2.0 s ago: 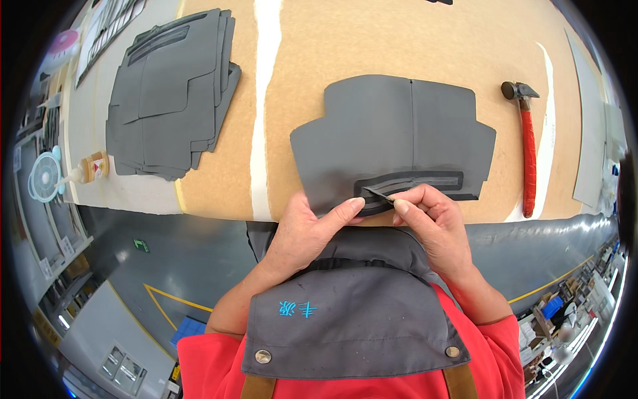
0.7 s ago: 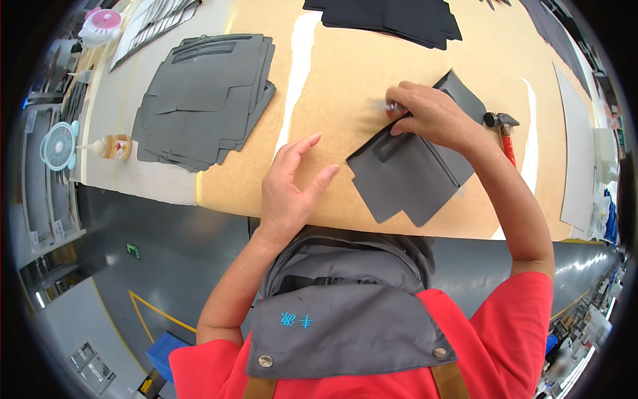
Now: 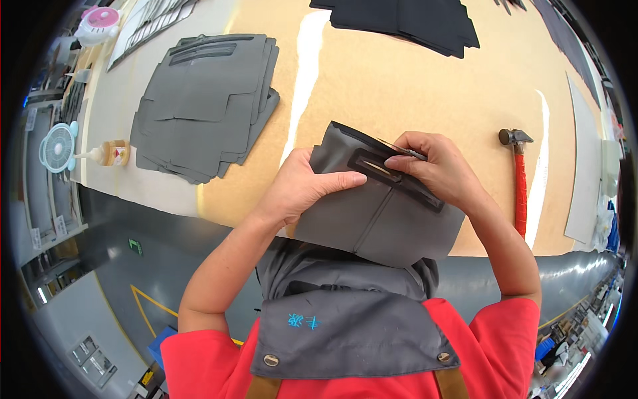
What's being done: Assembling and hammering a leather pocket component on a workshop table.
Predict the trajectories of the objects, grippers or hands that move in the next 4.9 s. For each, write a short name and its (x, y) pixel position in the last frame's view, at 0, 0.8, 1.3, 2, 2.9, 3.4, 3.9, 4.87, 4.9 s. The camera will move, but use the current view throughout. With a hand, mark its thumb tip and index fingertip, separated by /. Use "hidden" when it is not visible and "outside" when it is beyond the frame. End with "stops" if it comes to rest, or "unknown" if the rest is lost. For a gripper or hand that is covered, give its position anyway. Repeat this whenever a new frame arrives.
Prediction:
gray leather pocket panel with slit: (379, 202) (369, 198) (370, 198) (367, 198) (370, 197) (370, 196) (385, 203) (389, 211) (389, 211)
metal thread snips: (405, 151) (409, 167) (406, 170) (403, 170) (403, 171) (418, 160) (387, 193) (385, 199) (385, 199)
left hand: (364, 179)/(355, 162) (359, 167)/(354, 158) (364, 171)/(357, 160) (370, 170)/(359, 158) (371, 171)/(345, 157) (363, 168)/(358, 158) (345, 175)/(352, 174) (350, 189)/(354, 183) (350, 189)/(354, 183)
right hand: (390, 161)/(394, 162) (402, 167)/(402, 163) (395, 170)/(398, 167) (396, 170)/(396, 170) (394, 169)/(393, 170) (417, 160)/(413, 162) (397, 196)/(384, 195) (391, 200)/(380, 201) (391, 200)/(380, 201)

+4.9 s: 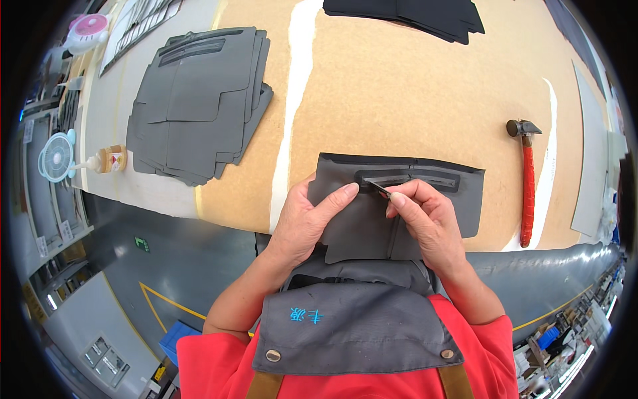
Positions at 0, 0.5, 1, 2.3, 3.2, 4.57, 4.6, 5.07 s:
left hand: (351, 186)/(356, 178) (349, 186)/(353, 177) (348, 175)/(348, 169) (348, 175)/(347, 161) (352, 182)/(352, 166) stops

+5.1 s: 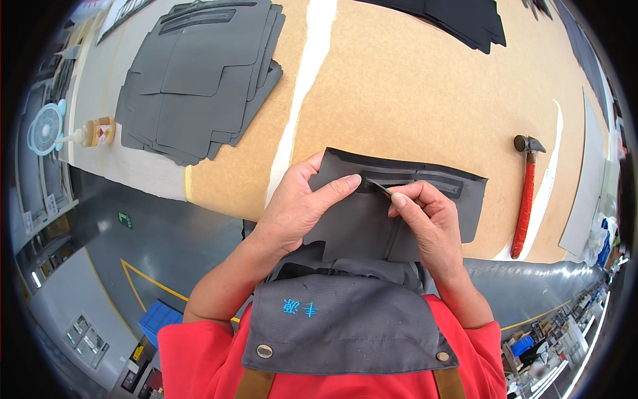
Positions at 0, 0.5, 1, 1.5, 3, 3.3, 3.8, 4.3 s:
gray leather pocket panel with slit: (393, 208) (392, 209) (392, 209) (392, 209) (397, 204) (375, 202) (381, 216) (392, 228)
metal thread snips: (390, 195) (389, 195) (389, 194) (389, 194) (442, 100) (452, 54) stops
left hand: (356, 176)/(359, 164) (356, 177)/(359, 164) (357, 177)/(360, 164) (357, 178)/(360, 164) (349, 175)/(345, 151) (314, 170)/(313, 152) (298, 187)/(314, 157) (271, 175)/(324, 147)
right hand: (394, 196)/(388, 196) (395, 196)/(388, 196) (394, 197)/(387, 196) (394, 197)/(388, 197) (436, 126)/(444, 100) (453, 148)/(444, 155) (463, 193)/(460, 194) (497, 205)/(461, 175)

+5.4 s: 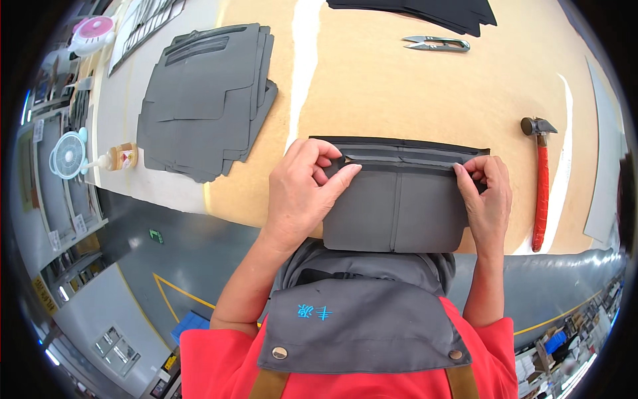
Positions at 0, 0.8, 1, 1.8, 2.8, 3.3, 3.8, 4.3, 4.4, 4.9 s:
left hand: (351, 170)/(334, 157) (336, 160)/(329, 160) (337, 159)/(331, 159) (333, 160)/(328, 161) (336, 159)/(329, 159) (333, 160)/(327, 163) (331, 152)/(322, 149) (338, 153)/(326, 144) (337, 152)/(327, 142) (331, 155)/(311, 134)
right hand: (458, 169)/(469, 174) (465, 169)/(469, 175) (465, 171)/(471, 176) (462, 169)/(470, 173) (471, 165)/(475, 165) (470, 166)/(475, 165) (472, 162)/(475, 162) (473, 158)/(476, 158) (473, 156)/(476, 156) (392, 154)/(409, 139)

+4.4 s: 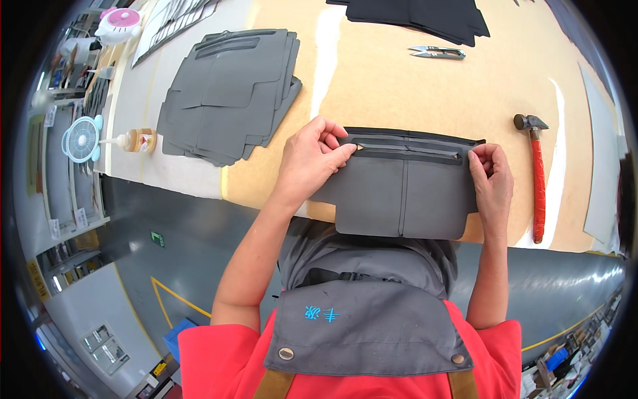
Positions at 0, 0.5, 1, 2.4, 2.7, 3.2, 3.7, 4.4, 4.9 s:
gray leather pocket panel with slit: (403, 183) (400, 186) (395, 185) (393, 182) (392, 181) (395, 182) (393, 181) (391, 183) (389, 184)
left hand: (351, 146)/(341, 139) (345, 148)/(328, 129) (370, 162)/(356, 132) (353, 176)/(369, 152) (348, 172)/(368, 150) (329, 173)/(365, 150) (330, 164)/(362, 141) (318, 159)/(352, 145) (308, 162)/(344, 147)
right hand: (472, 153)/(475, 153) (400, 150)/(415, 136) (409, 139)/(418, 131) (396, 166)/(384, 149) (397, 172)/(381, 148) (396, 174)/(381, 149) (391, 170)/(376, 144) (393, 176)/(374, 149) (383, 175)/(369, 151)

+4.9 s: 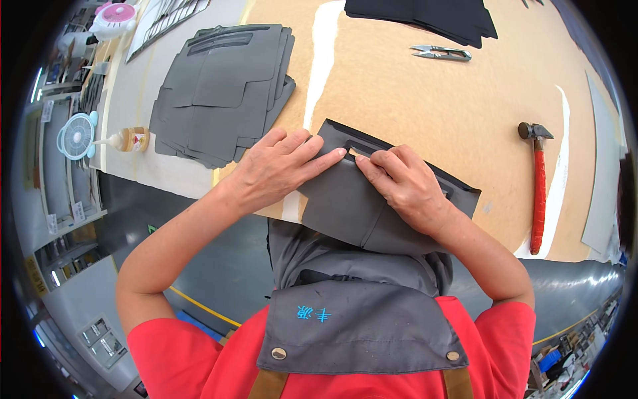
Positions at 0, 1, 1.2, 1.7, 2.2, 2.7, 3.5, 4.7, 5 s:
gray leather pocket panel with slit: (385, 191) (376, 190) (377, 190) (375, 187) (374, 187) (372, 188) (370, 191) stops
left hand: (302, 164)/(340, 150) (330, 181)/(353, 154) (337, 181)/(355, 154) (343, 183)/(360, 156) (352, 191)/(368, 161) (359, 198)/(375, 170) (363, 209)/(383, 180) (357, 209)/(388, 182) (357, 209)/(390, 183)
right hand: (379, 180)/(365, 156) (387, 177)/(368, 158) (392, 178)/(374, 157) (395, 178)/(384, 159) (404, 185)/(393, 164) (409, 187)/(399, 170) (414, 203)/(396, 179) (416, 205)/(402, 184) (418, 208)/(403, 186)

